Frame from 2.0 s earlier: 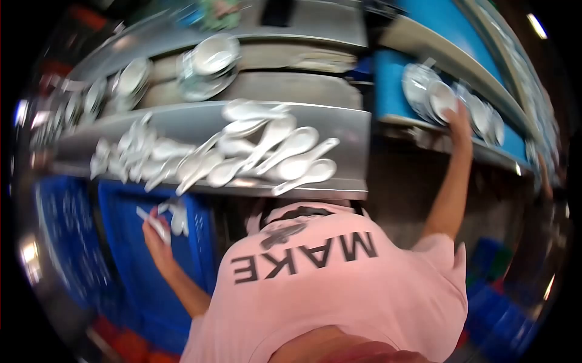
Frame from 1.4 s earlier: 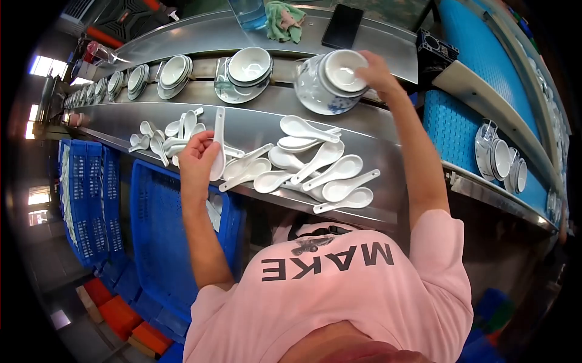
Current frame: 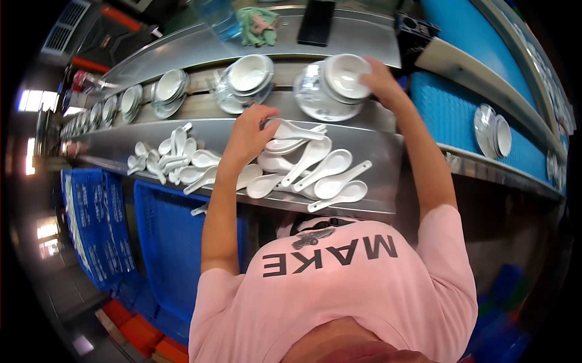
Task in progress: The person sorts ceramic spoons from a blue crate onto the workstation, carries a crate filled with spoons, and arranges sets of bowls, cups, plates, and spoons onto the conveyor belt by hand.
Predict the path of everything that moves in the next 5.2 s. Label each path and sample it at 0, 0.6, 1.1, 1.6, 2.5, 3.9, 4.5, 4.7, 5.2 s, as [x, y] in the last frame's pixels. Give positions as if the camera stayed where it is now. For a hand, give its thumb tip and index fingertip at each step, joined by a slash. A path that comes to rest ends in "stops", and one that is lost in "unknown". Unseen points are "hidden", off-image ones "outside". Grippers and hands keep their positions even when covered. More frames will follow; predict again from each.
plate, bowls and cup set: [332, 86] [193, 90] stops
plate, bowls and cup set: [491, 132] [478, 127] [390, 94] [279, 80] stops
white ceramic spoon: [293, 131] [282, 124] hidden hidden hidden hidden hidden hidden hidden
handful of white ceramic spoons: [211, 222] [211, 222] [211, 222] [211, 222] [218, 219] [205, 158] hidden hidden hidden
handful of white ceramic spoons: hidden hidden hidden hidden hidden [202, 241] [212, 222] [213, 225] [267, 209]
left hand: [276, 125]/[276, 113] [269, 121]/[268, 119] [274, 125]/[270, 122] [276, 131]/[270, 130] [214, 222]/[194, 208] [208, 157]/[205, 146] [213, 227]/[212, 211] [207, 226]/[208, 218] [264, 184]/[274, 174]
right hand: [362, 79]/[355, 63] [491, 138]/[493, 127] [415, 94]/[411, 73] [376, 83]/[375, 71] [377, 182]/[379, 175] [230, 149]/[233, 140] [423, 126]/[421, 117] [417, 130]/[415, 122] [419, 131]/[414, 123]

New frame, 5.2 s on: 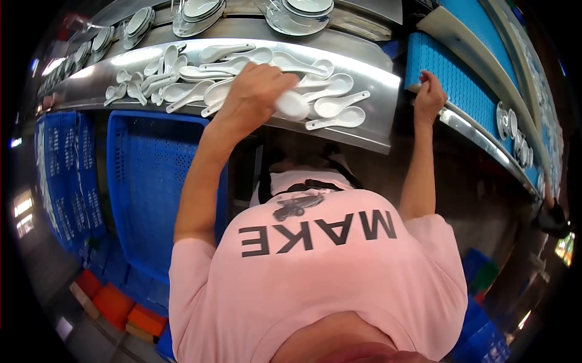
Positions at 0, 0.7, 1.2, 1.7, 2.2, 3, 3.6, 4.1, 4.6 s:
empty blue plastic crate: [159, 186] [159, 186] [169, 197] [168, 205] [193, 274] [201, 186] [210, 183] [208, 169] [208, 169]
left hand: [276, 93]/[291, 82] [244, 117]/[242, 86] [195, 267]/[186, 277] [183, 277]/[179, 275] [243, 299]/[241, 297] [207, 235]/[209, 234] [213, 232]/[215, 230] [221, 237]/[223, 236] [266, 173]/[273, 163]
right hand: [430, 83]/[426, 75] [506, 118]/[501, 117] [405, 143]/[399, 139] [198, 134]/[199, 130] [196, 188]/[187, 185] [198, 193]/[196, 191] [199, 190]/[198, 190] [202, 194]/[197, 191] [344, 129]/[337, 116]

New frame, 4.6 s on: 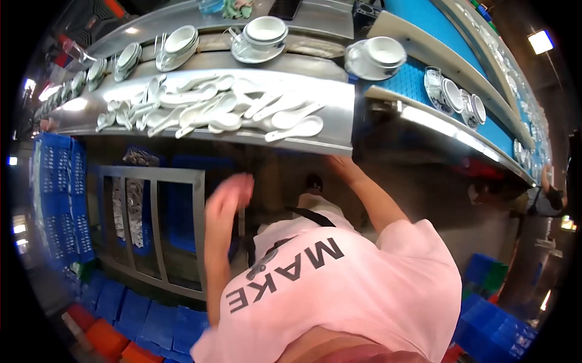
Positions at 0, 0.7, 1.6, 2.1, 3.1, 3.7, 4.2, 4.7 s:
stack of white bowls: [384, 53] [375, 41] [322, 4] [340, 38] [285, 31] stops
blue-patterned white plate: [371, 64] [371, 64] [351, 45] [337, 56] stops
plate, bowls and cup set: [443, 92] [443, 92] [443, 92] [417, 67] [351, 20] outside stops
plate, bowls and cup set: [472, 108] [472, 108] [472, 108] [472, 108] [472, 108] [417, 84] [396, 72] [342, 58]
clear drinking glass: hidden [409, 79] [409, 79] [398, 68] [322, 54] [310, 41] stops
white ceramic spoon: hidden [293, 68] [293, 68] [293, 68] [253, 72] hidden hidden hidden
left hand: [237, 189]/[245, 181] [368, 65]/[372, 48] [324, 21]/[315, 13] [328, 52]/[331, 38] [237, 61]/[239, 57] [191, 53]/[186, 58] [193, 62]/[188, 65] [206, 69]/[202, 72]
right hand: [321, 151]/[313, 138] [329, 135]/[325, 126] [376, 48]/[375, 42] [431, 69]/[423, 55] [365, 46]/[362, 38] [440, 80]/[438, 70] [418, 67]/[414, 58] [367, 46]/[362, 36]

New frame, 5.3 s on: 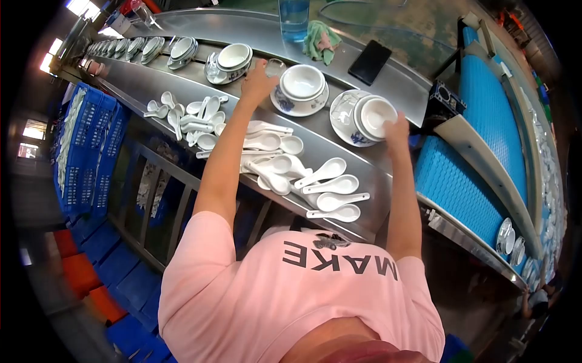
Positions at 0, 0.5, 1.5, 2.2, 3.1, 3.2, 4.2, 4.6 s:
plate, bowls and cup set: [363, 118] [234, 53] stops
plate, bowls and cup set: [506, 236] [506, 236] [450, 182] [322, 94] [322, 94] [322, 94] hidden hidden
plate, bowls and cup set: [518, 251] [518, 251] [518, 251] [518, 251] [492, 212] [478, 196] [319, 77] [319, 77]
white ceramic spoon: hidden hidden hidden hidden hidden hidden [283, 132] [434, 149]
left hand: [276, 78]/[263, 62] [264, 134]/[266, 121] [259, 115]/[255, 108] [268, 92]/[264, 85] [276, 114]/[273, 111] [278, 113]/[272, 114] [289, 134]/[277, 131] [437, 160]/[424, 156]
right hand: [387, 123]/[389, 111] [462, 173]/[465, 165] [462, 192]/[467, 179] [428, 138]/[432, 128] [494, 216]/[497, 206] [481, 197]/[485, 184] [531, 250]/[534, 250] [534, 253]/[536, 248]

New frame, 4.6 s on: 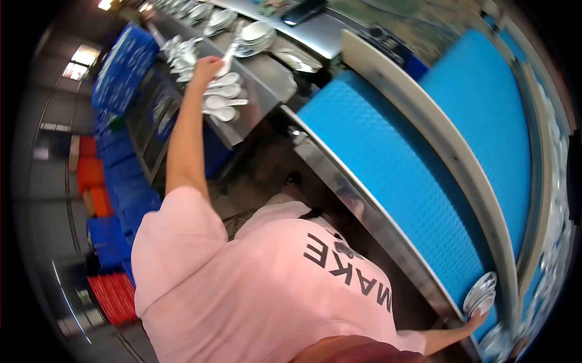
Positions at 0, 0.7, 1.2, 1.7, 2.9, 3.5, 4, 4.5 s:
plate, bowls and cup set: [480, 295] [268, 42] outside stops
plate, bowls and cup set: hidden hidden [509, 326] [502, 334] [508, 28] outside stops
white ceramic spoon: [224, 81] [239, 88] [225, 73] [264, 68] hidden hidden hidden hidden
left hand: [223, 62]/[222, 63] [226, 77]/[230, 71] [220, 63]/[227, 57] [264, 75]/[265, 72] outside outside outside [153, 292]/[149, 290]
right hand: [483, 299]/[491, 295] [325, 54]/[330, 40] [312, 37]/[319, 32] [493, 340]/[490, 348] [519, 83]/[513, 56] outside [350, 165]/[351, 160] [310, 179]/[318, 169]

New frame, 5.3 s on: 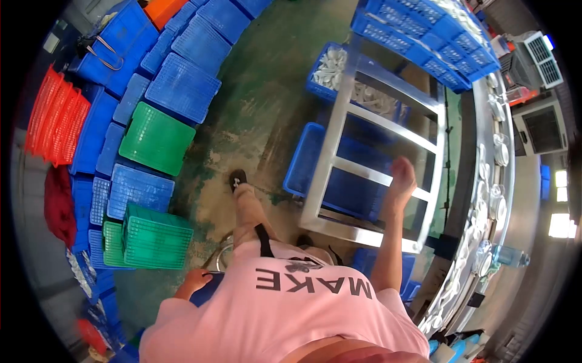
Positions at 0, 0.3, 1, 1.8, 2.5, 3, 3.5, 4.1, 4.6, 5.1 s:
blue crate full of spoons: [356, 89] [356, 89] [356, 89] [338, 80] [323, 87] [332, 70] [354, 76] [338, 71] [335, 44] [328, 32]
left hand: [210, 276]/[208, 274] [183, 166]/[181, 170] [314, 55]/[311, 54] [311, 62]/[312, 61] [294, 51]/[293, 52] [294, 40]/[292, 42] [297, 41]/[297, 42] [295, 44]/[295, 45] [316, 41]/[317, 41] [284, 46]/[288, 49]
right hand: [402, 165]/[399, 159] [343, 107]/[345, 100] [355, 82]/[370, 82] [359, 71]/[366, 74] [376, 103]/[379, 110] [365, 104]/[365, 107] [382, 95]/[381, 99] [386, 85]/[390, 90] [346, 44]/[349, 41] [299, 45]/[301, 44]

